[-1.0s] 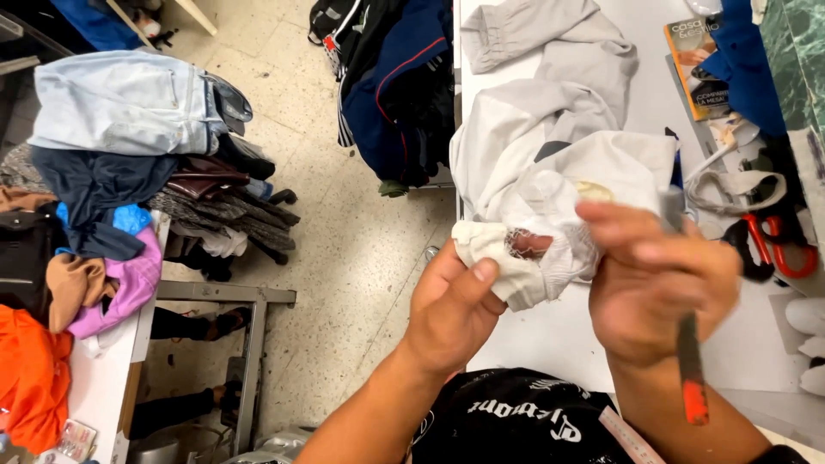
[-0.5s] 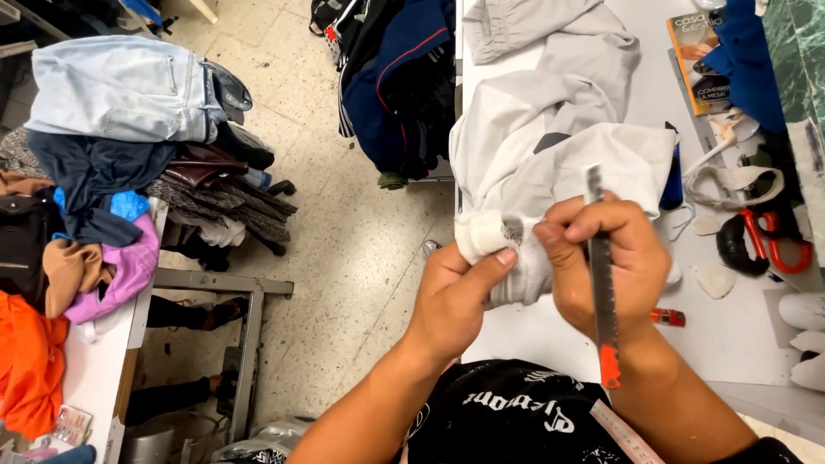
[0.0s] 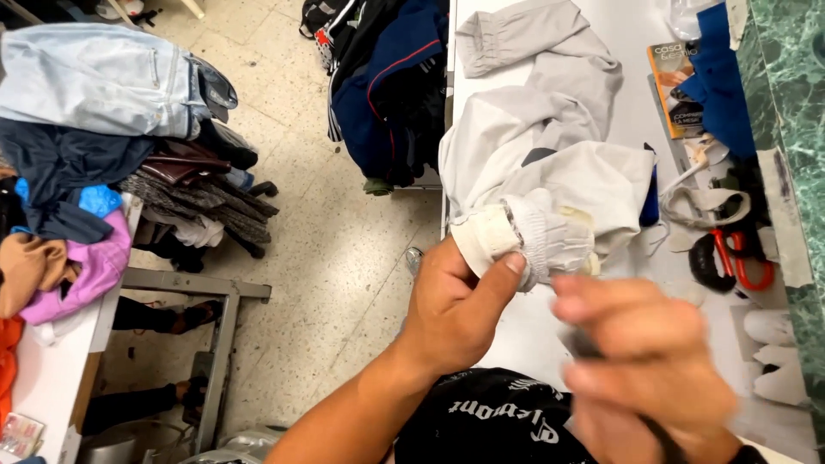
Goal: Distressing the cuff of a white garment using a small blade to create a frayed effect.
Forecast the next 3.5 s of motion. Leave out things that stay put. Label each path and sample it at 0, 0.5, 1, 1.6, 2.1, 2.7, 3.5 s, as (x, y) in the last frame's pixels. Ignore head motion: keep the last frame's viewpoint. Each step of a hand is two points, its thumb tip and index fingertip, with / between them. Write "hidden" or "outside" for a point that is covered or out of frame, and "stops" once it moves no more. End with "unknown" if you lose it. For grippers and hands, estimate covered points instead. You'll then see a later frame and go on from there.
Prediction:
white garment: (539, 152) (518, 152) (532, 142) (535, 145) (576, 142) (543, 137) (511, 143)
thin metal blade with red end: (619, 393) (592, 333) (599, 341) (613, 338) (609, 256) (608, 259) (570, 319)
left hand: (516, 257)/(525, 263) (519, 270)/(536, 267) (506, 275)/(534, 239) (490, 289)/(548, 237) (478, 246)/(491, 215) (476, 238)/(486, 217) (501, 250)/(521, 218)
right hand: (607, 397)/(569, 378) (557, 304)/(591, 302) (570, 310)/(586, 305) (587, 310)/(602, 308) (523, 216)/(549, 192) (516, 211)/(550, 211) (538, 290)/(575, 284)

